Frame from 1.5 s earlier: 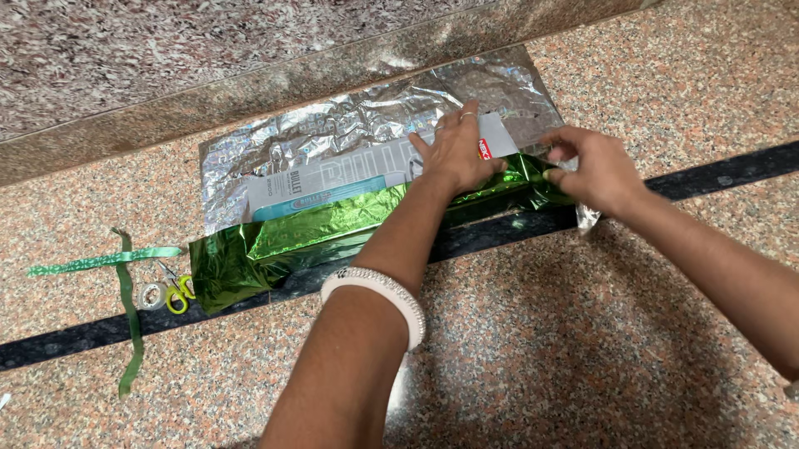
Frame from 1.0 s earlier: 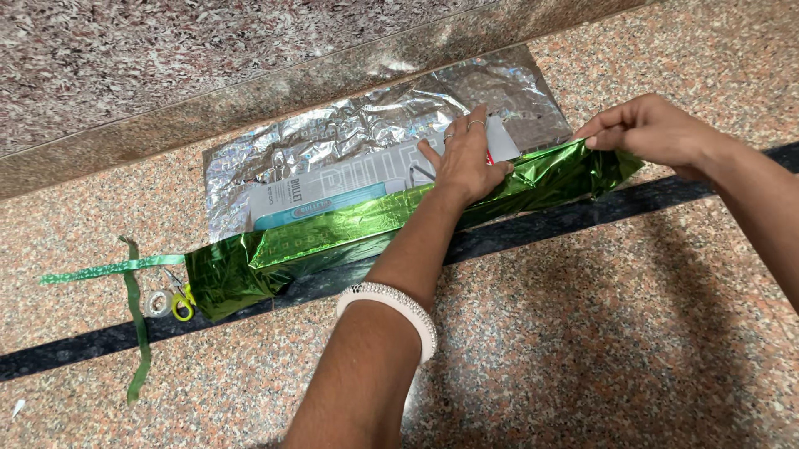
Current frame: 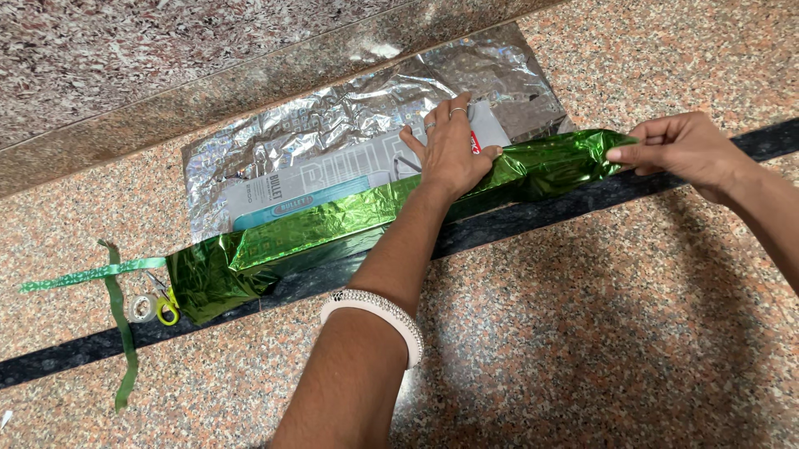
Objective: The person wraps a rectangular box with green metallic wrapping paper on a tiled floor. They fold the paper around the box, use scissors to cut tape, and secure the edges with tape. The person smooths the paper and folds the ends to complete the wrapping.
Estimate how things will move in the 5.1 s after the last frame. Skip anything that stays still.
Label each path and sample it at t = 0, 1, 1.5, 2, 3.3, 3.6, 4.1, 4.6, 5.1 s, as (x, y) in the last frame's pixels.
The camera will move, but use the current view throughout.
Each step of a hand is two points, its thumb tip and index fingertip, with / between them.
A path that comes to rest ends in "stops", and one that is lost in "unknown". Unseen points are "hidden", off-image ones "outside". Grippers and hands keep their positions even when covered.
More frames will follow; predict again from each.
left hand: (496, 158)/(461, 96) (501, 153)/(467, 93) (501, 153)/(487, 94) (500, 154)/(486, 97) (500, 147)/(479, 95) (497, 149)/(478, 93) (501, 146)/(479, 92) (516, 152)/(479, 89) (503, 159)/(458, 86)
right hand: (614, 159)/(623, 161) (622, 133)/(627, 150) (521, 92)/(516, 60) (502, 93)/(500, 92) (527, 130)/(514, 122) (522, 134)/(513, 123) (526, 130)/(517, 118) (515, 131)/(516, 118) (505, 130)/(525, 106)

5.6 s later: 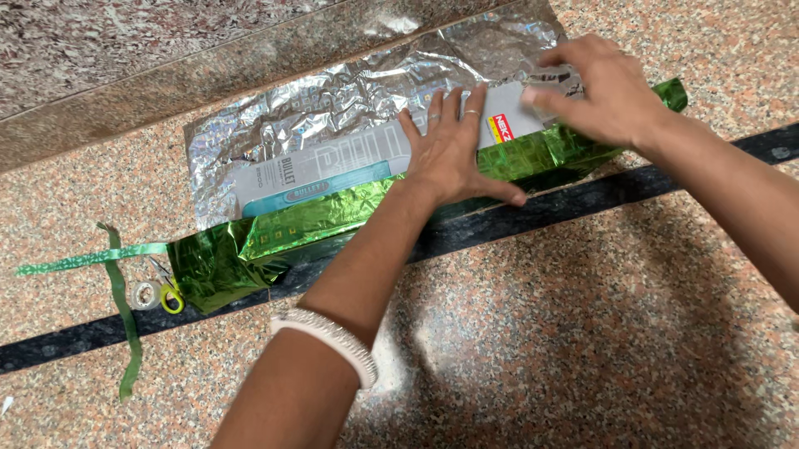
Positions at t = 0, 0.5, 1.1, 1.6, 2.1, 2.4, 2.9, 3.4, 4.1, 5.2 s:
green and silver metallic wrapping paper: (372, 200) (372, 200) (372, 200) (372, 200) (372, 200) (372, 200) (372, 200) (414, 221) (399, 212) (399, 212)
left hand: (517, 211)/(477, 84) (454, 245)/(406, 123) (435, 172)/(385, 123) (407, 151)/(387, 125) (358, 116)/(353, 117) (361, 119)/(350, 102) (345, 140)/(344, 94) (337, 108)/(339, 103) (286, 146)/(280, 128) (206, 302)/(206, 290)
right hand: (527, 108)/(547, 61) (487, 185)/(484, 109) (463, 160)/(466, 104) (460, 137)/(461, 89) (439, 97)/(439, 82) (441, 102)/(439, 81) (427, 107)/(411, 61) (424, 97)/(421, 75) (328, 122)/(323, 115) (228, 294)/(227, 287)

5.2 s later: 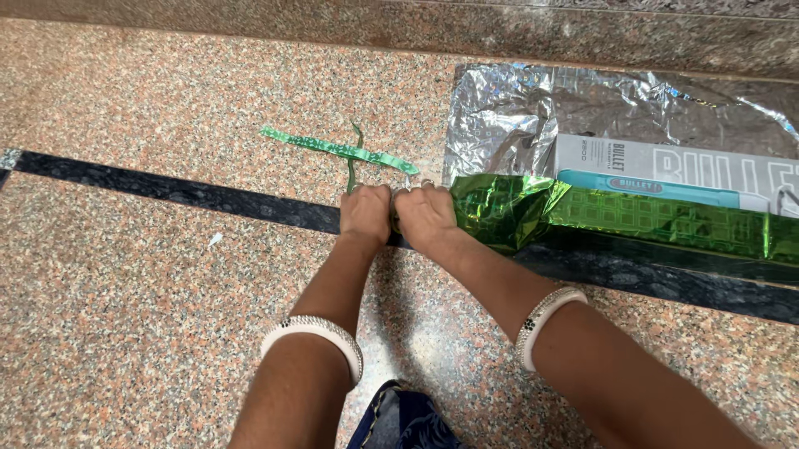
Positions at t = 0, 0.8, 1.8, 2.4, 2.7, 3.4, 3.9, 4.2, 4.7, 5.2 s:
yellow-handled scissors: hidden (527, 103) outside outside outside outside outside outside outside outside
roll of clear tape: hidden (504, 120) (763, 159) (785, 165) (785, 172) (796, 170) (785, 157) outside (791, 153) (790, 153)
left hand: (379, 216)/(381, 204) (479, 132)/(495, 111) (689, 152)/(719, 129) (709, 162)/(727, 145) (703, 167)/(728, 149) (721, 159)/(720, 151) (713, 160)/(709, 144) (736, 146)/(742, 132) (715, 152)/(728, 138) (716, 149)/(716, 144)
right hand: (407, 218)/(408, 210) (529, 113)/(526, 112) (760, 176)/(784, 103) (759, 178)/(785, 107) (788, 181)/(798, 117) (760, 182)/(795, 119) (759, 179)/outside (773, 165)/outside (798, 163)/outside (750, 171)/(798, 111)

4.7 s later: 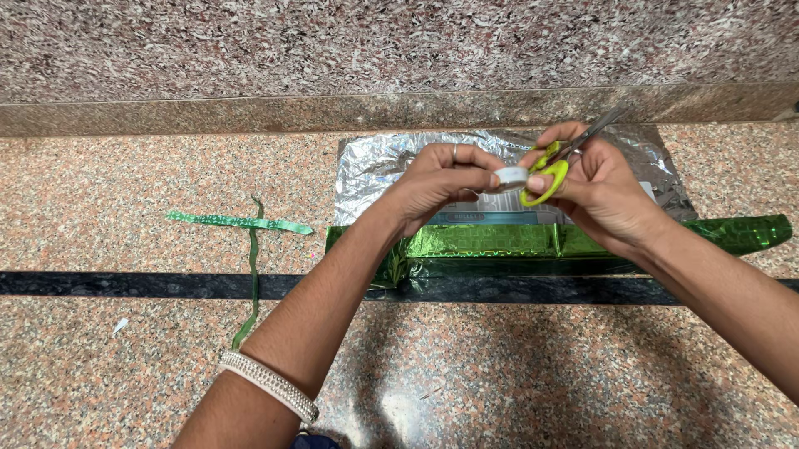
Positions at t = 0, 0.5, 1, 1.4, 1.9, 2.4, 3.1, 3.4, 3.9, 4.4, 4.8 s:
yellow-handled scissors: (553, 165) (536, 167) (533, 168) (532, 167) (546, 162) (549, 173) (535, 179) (541, 174) (545, 177) (536, 175) (572, 174)
roll of clear tape: (511, 177) (508, 177) (508, 177) (506, 175) (508, 170) (517, 204) (508, 204) (510, 196) (515, 207) (509, 187) (491, 189)
left hand: (494, 181)/(502, 171) (495, 180)/(497, 176) (498, 174)/(490, 178) (496, 170)/(486, 176) (483, 168)/(498, 161) (512, 182)/(509, 183) (506, 184)/(496, 172) (501, 164)/(496, 163) (508, 181)/(515, 177) (500, 147)/(503, 151) (488, 136)/(491, 138)
right hand: (535, 183)/(542, 147) (513, 191)/(524, 151) (510, 189)/(522, 150) (506, 189)/(520, 151) (521, 183)/(530, 146) (532, 189)/(527, 165) (518, 200)/(509, 177) (523, 192)/(509, 173) (529, 198)/(515, 178) (528, 186)/(524, 183) (558, 191)/(548, 172)

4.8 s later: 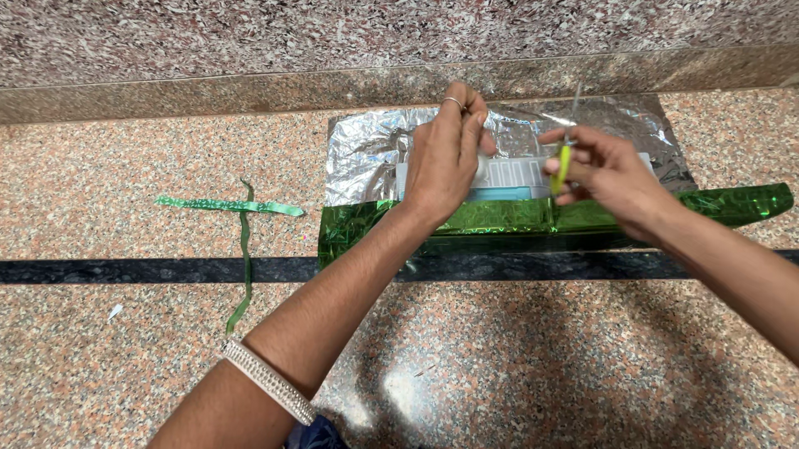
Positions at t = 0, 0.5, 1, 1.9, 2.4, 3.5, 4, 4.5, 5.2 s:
yellow-handled scissors: (566, 150) (545, 153) (536, 153) (538, 119) (554, 109) (577, 120) (560, 115) (561, 112) (595, 184)
roll of clear tape: (481, 168) (486, 173) (485, 160) (504, 172) (513, 170) (513, 181) (527, 191) (530, 212) (516, 185)
left hand: (475, 111)/(479, 114) (488, 132)/(484, 134) (503, 172)/(490, 120) (515, 172)/(513, 142) (530, 183)/(541, 155) (518, 213)/(552, 149) (536, 206)/(534, 180) (539, 195)/(548, 168) (517, 208)/(535, 145)
right hand: (551, 167)/(540, 148) (528, 180)/(532, 145) (540, 168)/(530, 128) (523, 141)/(534, 94) (534, 130)/(544, 104) (573, 141)/(571, 96) (548, 135)/(561, 90) (552, 131)/(561, 94) (589, 222)/(606, 176)

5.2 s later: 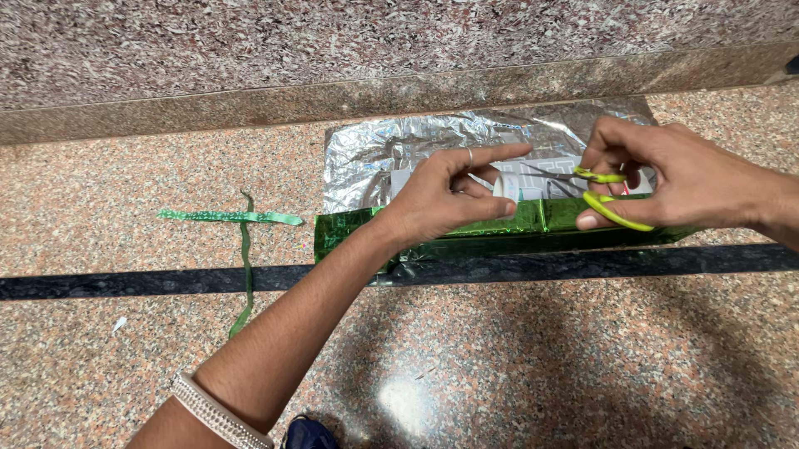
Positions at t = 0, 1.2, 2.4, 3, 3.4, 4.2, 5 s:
yellow-handled scissors: (587, 188) (581, 193) (580, 154) (572, 150) (557, 157) (548, 162) (530, 186)
roll of clear tape: (507, 191) (510, 199) (545, 175) (542, 179) (529, 183) (525, 184) (509, 195)
cut piece of clear tape: hidden hidden (503, 110) (530, 97) (530, 85) (523, 107) (513, 96)
left hand: (508, 213)/(525, 152) (511, 221)/(538, 141) (542, 197)/(525, 104) (538, 195)/(544, 103) (522, 173)/(539, 88) (481, 200)/(526, 111) (496, 169)/(515, 116)
right hand: (582, 226)/(598, 179) (581, 228)/(600, 180) (556, 173)/(580, 138) (556, 169)/(581, 128) (543, 175)/(564, 134) (533, 173)/(549, 146) (512, 185)/(523, 175)

